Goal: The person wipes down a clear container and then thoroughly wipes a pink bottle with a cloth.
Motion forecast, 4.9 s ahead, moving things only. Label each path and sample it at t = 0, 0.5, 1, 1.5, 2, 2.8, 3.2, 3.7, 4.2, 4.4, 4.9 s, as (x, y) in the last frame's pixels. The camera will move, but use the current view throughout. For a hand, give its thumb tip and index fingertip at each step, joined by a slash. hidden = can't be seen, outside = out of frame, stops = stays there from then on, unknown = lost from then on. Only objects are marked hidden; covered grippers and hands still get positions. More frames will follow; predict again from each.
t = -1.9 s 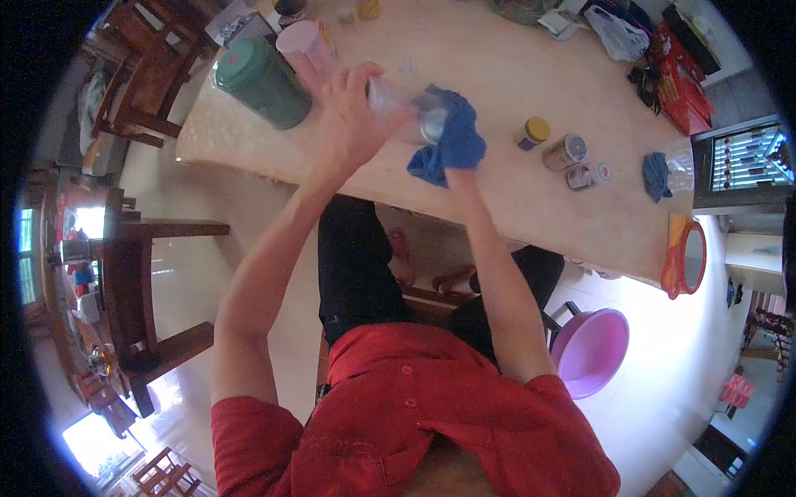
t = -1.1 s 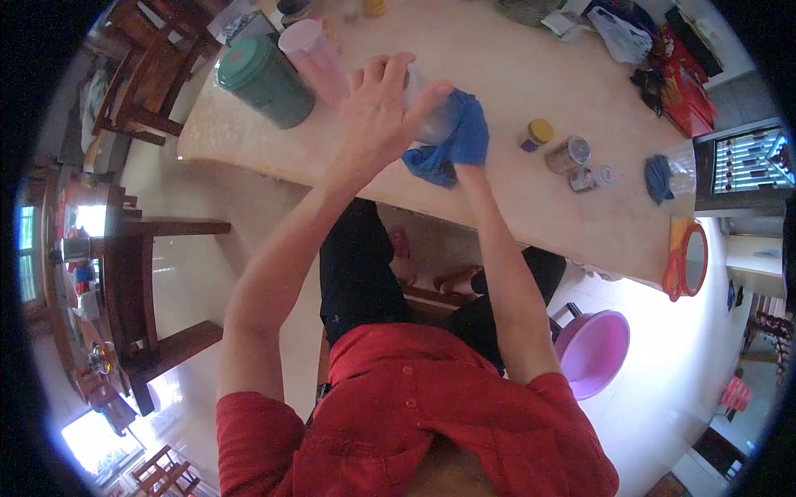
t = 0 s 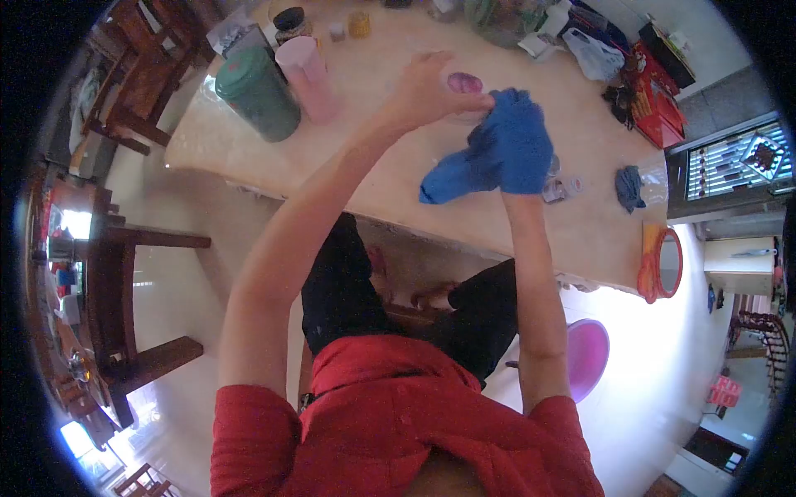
clear plastic container with flower-print lid: (464, 94) (467, 99) (469, 103) (469, 104) (436, 133) (398, 154) (415, 166) (407, 186) (406, 164) stops
blue cloth: (500, 149) (478, 111) (502, 120) (496, 130) (474, 160) (452, 153) (468, 170) (449, 154) (454, 174) (451, 178) (451, 153)
left hand: (481, 106)/(444, 64) (470, 95)/(468, 87) (472, 96)/(468, 82) (470, 95)/(466, 82) (415, 115)/(418, 95) (381, 137)/(360, 127) (400, 189)/(386, 147) (400, 216)/(400, 171) (410, 196)/(370, 164) (407, 171)/(365, 155) (409, 158)/(373, 140)
right hand: (494, 117)/(495, 104) (465, 96)/(466, 87) (484, 101)/(485, 84) (491, 110)/(488, 99) (460, 130)/(458, 114) (441, 135)/(432, 121) (444, 158)/(443, 142) (426, 152)/(422, 141) (438, 160)/(437, 145) (433, 158)/(440, 140) (427, 141)/(426, 127)

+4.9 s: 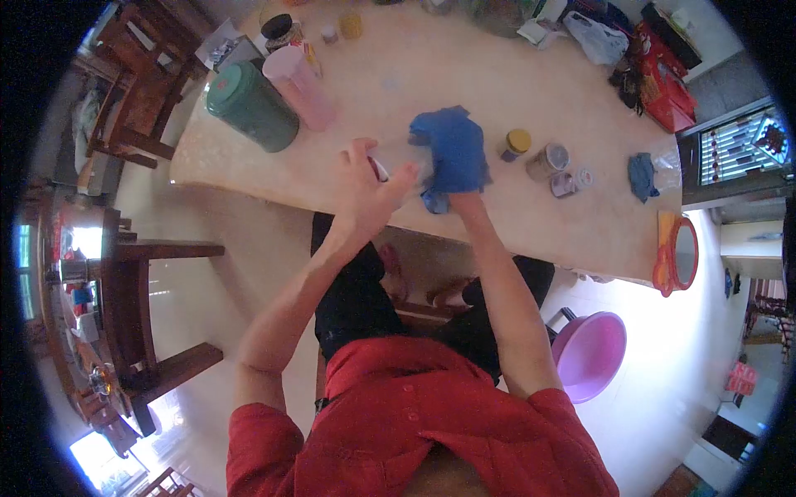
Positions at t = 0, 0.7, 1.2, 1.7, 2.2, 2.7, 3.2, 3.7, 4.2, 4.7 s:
clear plastic container with flower-print lid: (403, 164) (435, 154) (453, 119) (440, 17) outside outside outside stops
blue cloth: (451, 154) (477, 172) (483, 202) (476, 150) (473, 146) (473, 148) (473, 147) (471, 158) (470, 187) (499, 180)
pink bottle: (298, 87) (298, 87) (298, 87) (298, 87) (298, 87) (298, 87) (298, 87) (298, 87) (333, 99) (415, 137)
left hand: (407, 164)/(370, 147) (432, 184)/(405, 124) (457, 137)/(438, 91) (447, 38)/outside outside outside outside (299, 91)/(310, 42) (330, 93)/(341, 61) (413, 132)/(436, 97)
right hand: (426, 143)/(424, 128) (467, 156)/(472, 139) (471, 183)/(471, 163) (465, 125)/(461, 131) (458, 127)/(460, 115) (462, 133)/(462, 121) (458, 127)/(460, 119) (458, 137)/(458, 133) (446, 186)/(460, 162) (475, 193)/(476, 182)

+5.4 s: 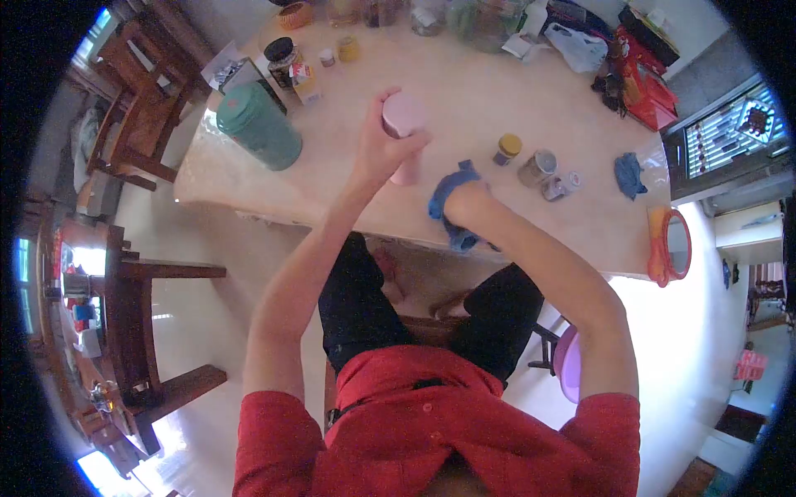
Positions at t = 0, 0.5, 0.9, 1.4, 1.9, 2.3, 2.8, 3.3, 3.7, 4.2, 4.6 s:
blue cloth: (453, 205) (452, 221) (469, 227) (472, 214) (477, 211) (486, 214) (474, 148) (455, 175) (472, 154) (471, 156) (476, 174)
pink bottle: (403, 132) (414, 129) (433, 134) (432, 138) (433, 135) (434, 134) (459, 140) (461, 139) (463, 139) (452, 141) (464, 144)
left hand: (430, 136)/(403, 95) (434, 138)/(408, 103) (459, 144)/(429, 100) (462, 155)/(430, 113) (459, 153)/(429, 110) (458, 148)/(432, 112) (483, 156)/(464, 114) (459, 165)/(450, 129) (479, 163)/(462, 118) (463, 161)/(456, 127) (461, 169)/(448, 121)
right hand: (456, 220)/(454, 216) (454, 227)/(456, 222) (475, 222)/(474, 215) (463, 213)/(466, 208) (464, 177)/(465, 177) (491, 186)/(496, 189) (469, 140)/(472, 107) (427, 115)/(445, 103) (482, 95)/(470, 97) (464, 126)/(469, 117) (495, 127)/(479, 128)

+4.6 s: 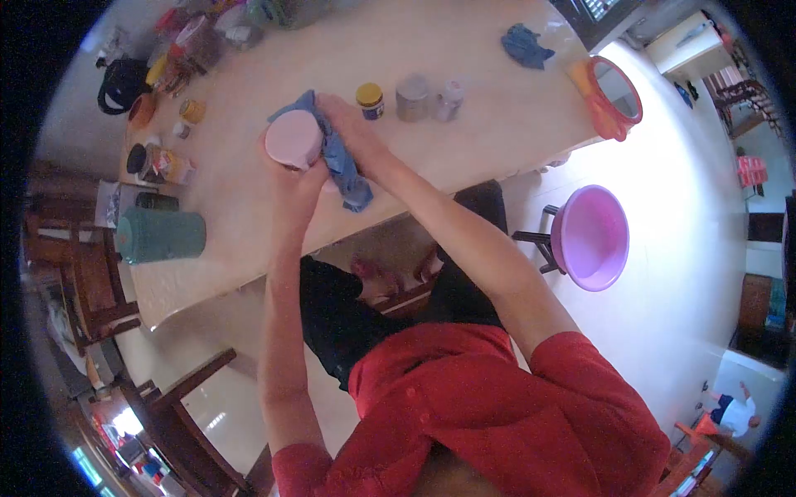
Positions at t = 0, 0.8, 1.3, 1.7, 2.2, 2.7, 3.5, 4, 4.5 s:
blue cloth: (336, 155) (326, 160) (338, 175) (343, 180) (330, 150) (350, 195) (345, 179) (338, 154) (338, 191)
pink bottle: (296, 142) (306, 138) (312, 147) (316, 150) (305, 140) (314, 153) (311, 155) (311, 157) hidden
left hand: (318, 161)/(279, 127) (296, 120)/(288, 108) (292, 126)/(291, 112) (298, 125)/(300, 112) (294, 126)/(291, 112) (296, 131)/(289, 113) (315, 159)/(289, 108) (305, 122)/(291, 113) (305, 113)/(290, 118)
right hand: (320, 100)/(313, 109) (328, 126)/(323, 119) (341, 139)/(337, 133) (342, 133)/(333, 136) (321, 90)/(310, 107) (341, 132)/(333, 138) (347, 133)/(339, 140) (346, 106)/(326, 126) (333, 134)/(324, 143)

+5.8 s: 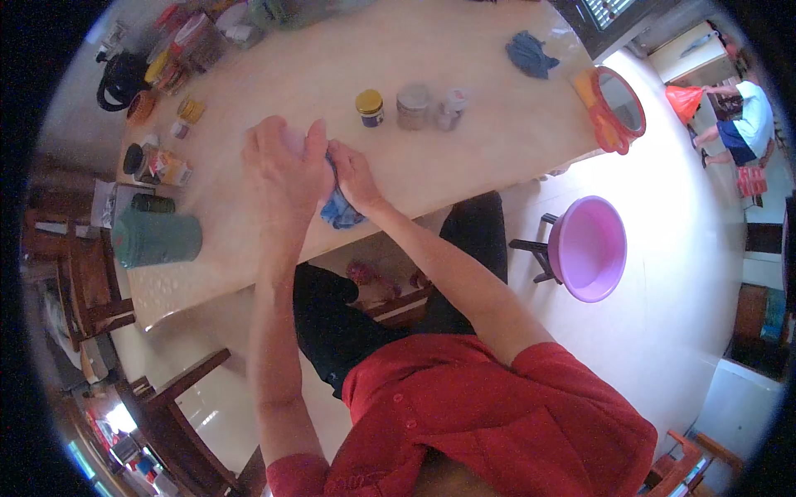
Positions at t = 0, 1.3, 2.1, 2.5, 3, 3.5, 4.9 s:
blue cloth: (338, 199) (302, 158) (280, 200) (320, 200) (310, 199) (327, 202) (326, 202)
pink bottle: (307, 154) hidden (250, 208) (281, 204) (282, 211) (288, 202) (283, 223)
left hand: (316, 128)/(283, 121) (281, 140)/(276, 137) (255, 192)/(244, 189) (250, 203)/(237, 195) (290, 207)/(265, 190) (289, 215)/(248, 187) (281, 241)/(245, 223)
right hand: (334, 146)/(323, 155) (309, 113)/(294, 125) (281, 169)/(278, 174) (317, 161)/(314, 162) (304, 166)/(302, 176) (332, 167)/(324, 167) (323, 173)/(321, 167)

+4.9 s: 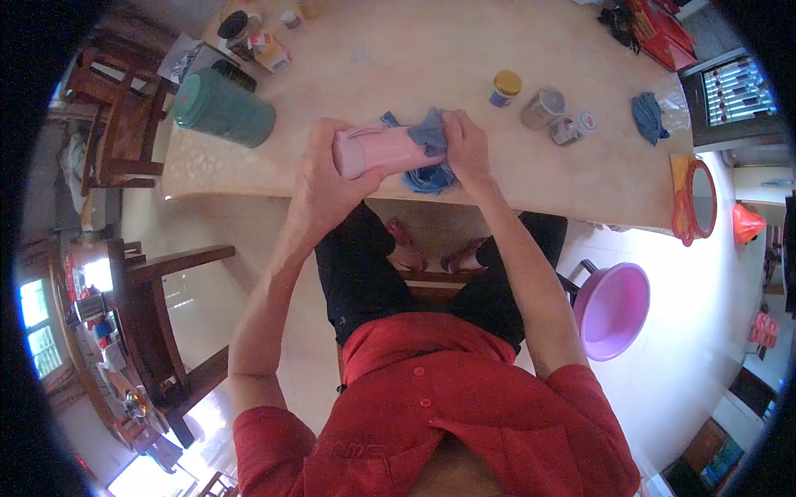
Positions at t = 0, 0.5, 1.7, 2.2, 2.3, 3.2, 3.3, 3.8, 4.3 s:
blue cloth: (428, 152) (425, 155) (438, 147) (443, 159) (427, 157) (426, 166) (418, 156) (444, 164) (435, 160)
pink bottle: (383, 150) (376, 155) (411, 160) (427, 155) (406, 151) (386, 141) (382, 146) (410, 171) (417, 176)
left hand: (382, 166)/(352, 130) (382, 170)/(350, 134) (405, 182)/(392, 135) (429, 177)/(429, 117) (418, 176)/(400, 115) (392, 155)/(354, 132) (397, 155)/(359, 133) (399, 205)/(395, 161) (421, 214)/(408, 141)
right hand: (439, 123)/(438, 117) (437, 131)/(441, 121) (444, 117)/(440, 113) (444, 110)/(429, 114) (427, 115)/(417, 116) (432, 152)/(441, 139) (420, 147)/(428, 132) (448, 121)/(445, 128) (443, 135)/(438, 143)

